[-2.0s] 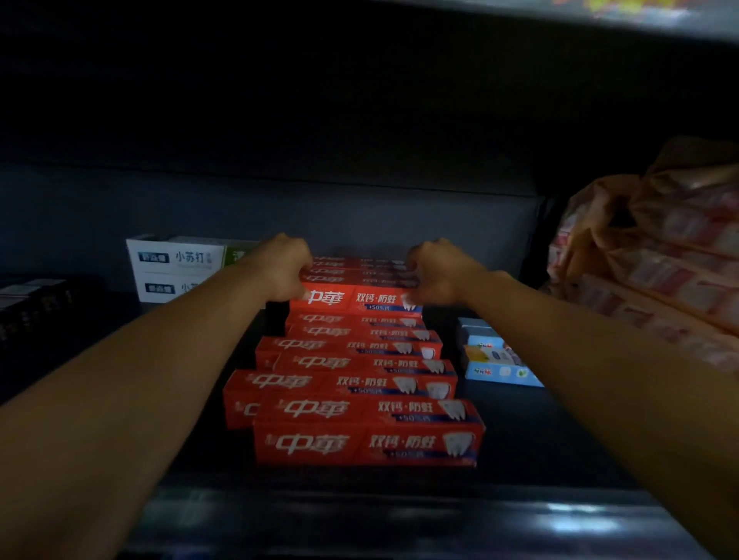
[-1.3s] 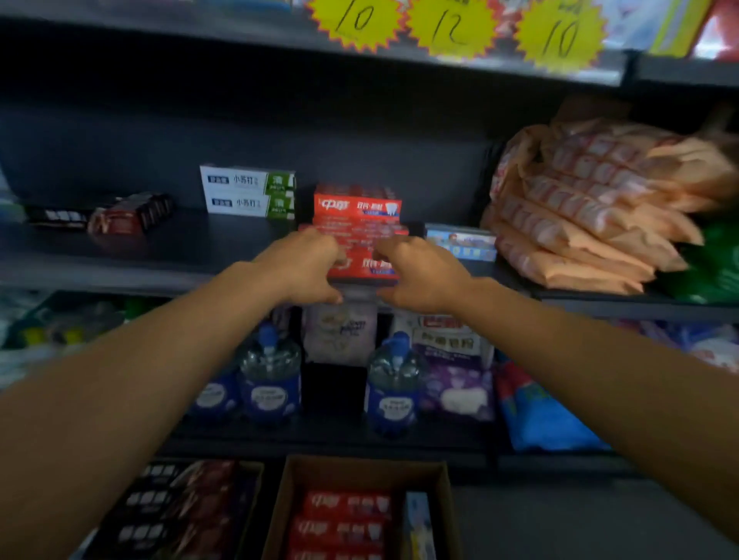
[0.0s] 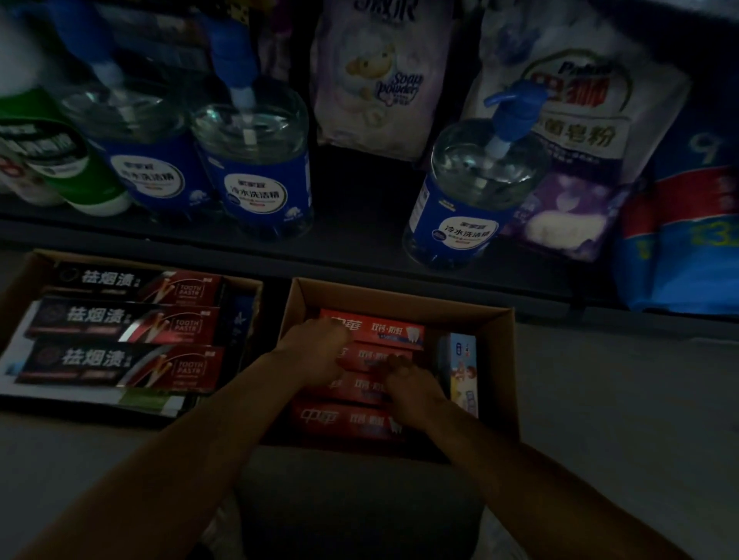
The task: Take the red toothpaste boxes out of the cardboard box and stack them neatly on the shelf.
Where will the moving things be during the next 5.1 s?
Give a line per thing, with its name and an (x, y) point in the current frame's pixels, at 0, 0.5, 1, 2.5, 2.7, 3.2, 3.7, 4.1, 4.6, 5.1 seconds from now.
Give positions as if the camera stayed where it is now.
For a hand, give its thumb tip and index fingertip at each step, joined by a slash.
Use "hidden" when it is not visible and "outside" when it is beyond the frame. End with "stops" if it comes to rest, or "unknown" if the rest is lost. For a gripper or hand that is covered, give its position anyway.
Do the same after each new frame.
red toothpaste box: (345, 387) (344, 387) (357, 369) hidden hidden hidden outside outside outside outside
left hand: (345, 370)/(353, 345) (346, 369)/(354, 339) (342, 351)/(344, 331) unknown
right hand: (382, 397)/(375, 366) (380, 401)/(374, 373) (401, 393)/(391, 353) unknown

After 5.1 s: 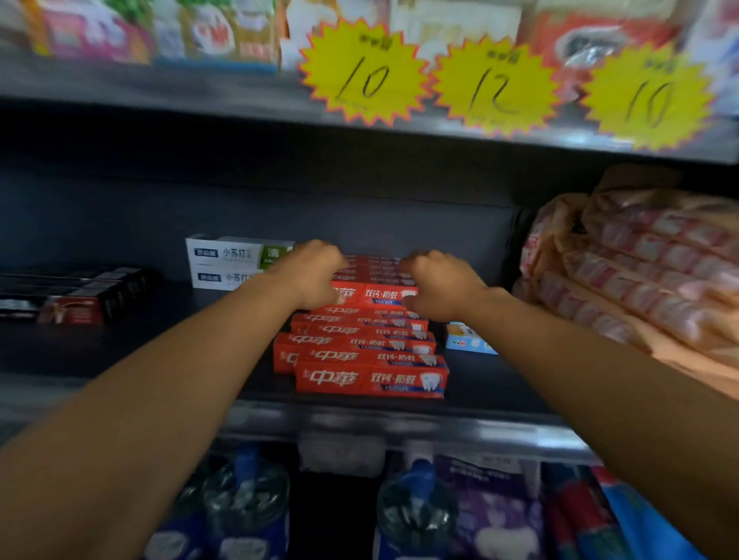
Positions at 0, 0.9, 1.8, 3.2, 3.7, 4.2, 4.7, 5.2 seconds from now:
red toothpaste box: hidden outside outside outside (388, 384) (367, 324) (370, 298) (365, 308)
left hand: (346, 303)/(346, 281) outside outside outside/(325, 558) (324, 399)/(331, 314) (333, 338)/(336, 308) (327, 306)/(332, 278) (330, 318)/(336, 296)
right hand: (396, 302)/(399, 278) outside outside outside (461, 396)/(462, 341) (422, 356)/(424, 297) (425, 306)/(420, 280) (413, 313)/(412, 296)

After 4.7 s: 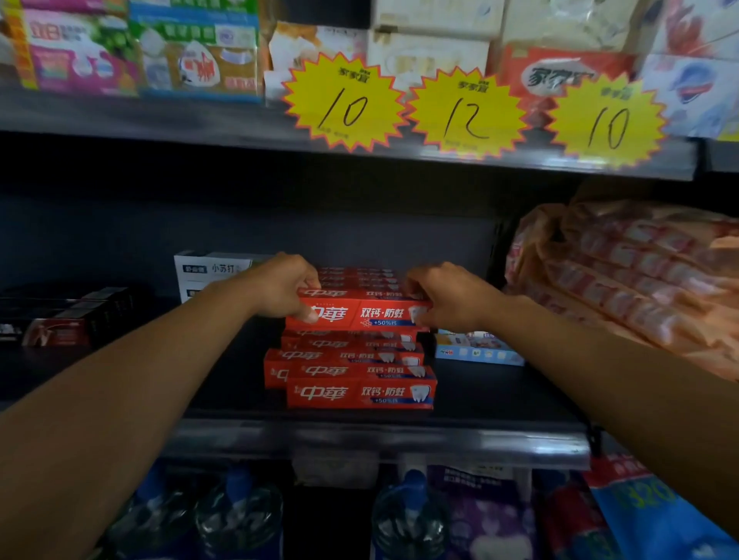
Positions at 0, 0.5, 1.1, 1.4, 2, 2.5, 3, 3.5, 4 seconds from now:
left hand: (317, 321)/(321, 293) (320, 331)/(326, 309) (307, 317)/(314, 297) (301, 315)/(306, 291) (311, 315)/(314, 288) (341, 417)/(340, 377) outside outside outside
right hand: (411, 318)/(406, 293) (400, 324)/(399, 307) (393, 318)/(390, 304) (384, 315)/(382, 300) (382, 318)/(376, 294) (396, 400)/(388, 349) outside outside outside

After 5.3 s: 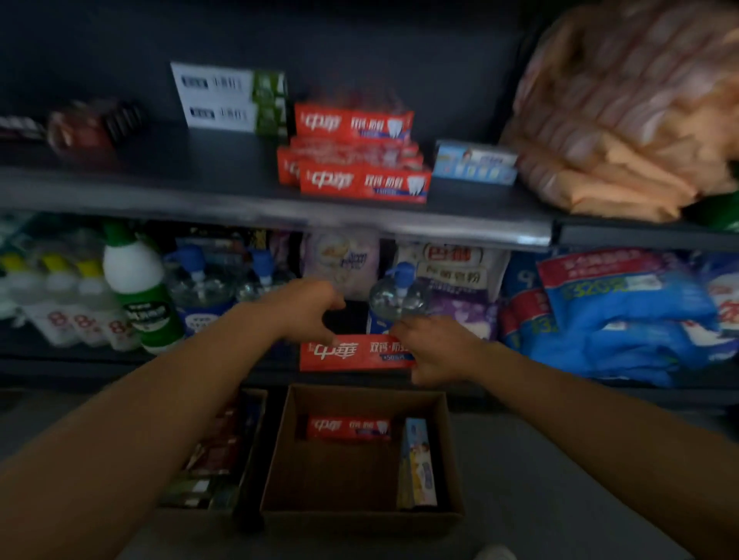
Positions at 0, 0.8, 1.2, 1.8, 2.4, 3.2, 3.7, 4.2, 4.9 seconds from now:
red toothpaste box: (358, 353) (378, 154) (368, 104) (374, 135) (370, 134) (365, 129) stops
left hand: (338, 346)/(342, 312) (333, 169)/(336, 138) (321, 110)/(324, 77) (336, 136)/(342, 118) (331, 130)/(332, 107) (371, 175)/(368, 139) (354, 347)/(351, 314) (338, 431)/(343, 410) (333, 440)/(336, 420)
right hand: (401, 374)/(390, 333) (445, 175)/(439, 131) (425, 117)/(420, 86) (414, 142)/(411, 116) (408, 141)/(406, 119) (408, 166)/(407, 135) (385, 332)/(379, 307) (368, 431)/(358, 403) (372, 442)/(364, 416)

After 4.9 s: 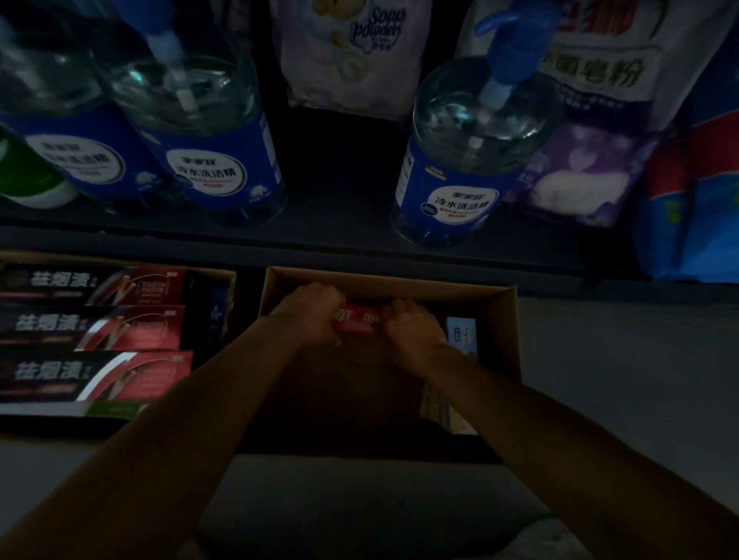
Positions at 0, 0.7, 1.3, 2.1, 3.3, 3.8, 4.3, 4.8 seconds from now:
red toothpaste box: (359, 319) (368, 327) outside hidden hidden hidden hidden hidden
left hand: (341, 345)/(345, 313) (334, 340)/(346, 298) unknown

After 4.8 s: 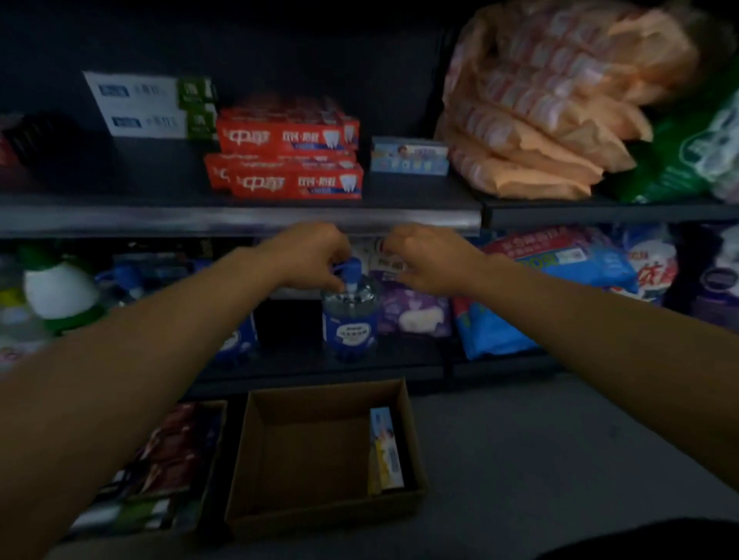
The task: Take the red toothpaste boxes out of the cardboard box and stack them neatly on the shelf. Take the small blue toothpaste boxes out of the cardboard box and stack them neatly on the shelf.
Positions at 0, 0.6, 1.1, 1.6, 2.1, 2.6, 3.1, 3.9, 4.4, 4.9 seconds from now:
small blue and yellow toothpaste box: (386, 448) (386, 448) (386, 448) (387, 453) (381, 410) (382, 270) (442, 114) (448, 114) (428, 161) (416, 164)
left hand: (343, 288)/(337, 268) (359, 400)/(363, 385) (377, 408)/(392, 399) (386, 425)/(393, 422) (364, 392)/(375, 382) (348, 251)/(358, 236) (383, 110)/(390, 83) (396, 120)/(406, 95) (389, 156)/(396, 151) (383, 155)/(390, 149)
right hand: (400, 270)/(391, 250) (392, 399)/(385, 380) (407, 389)/(400, 375) (419, 389)/(412, 369) (417, 357)/(414, 340) (448, 252)/(442, 230) (496, 99)/(494, 96) (485, 132)/(481, 120) (459, 172)/(451, 153) (447, 169)/(436, 151)

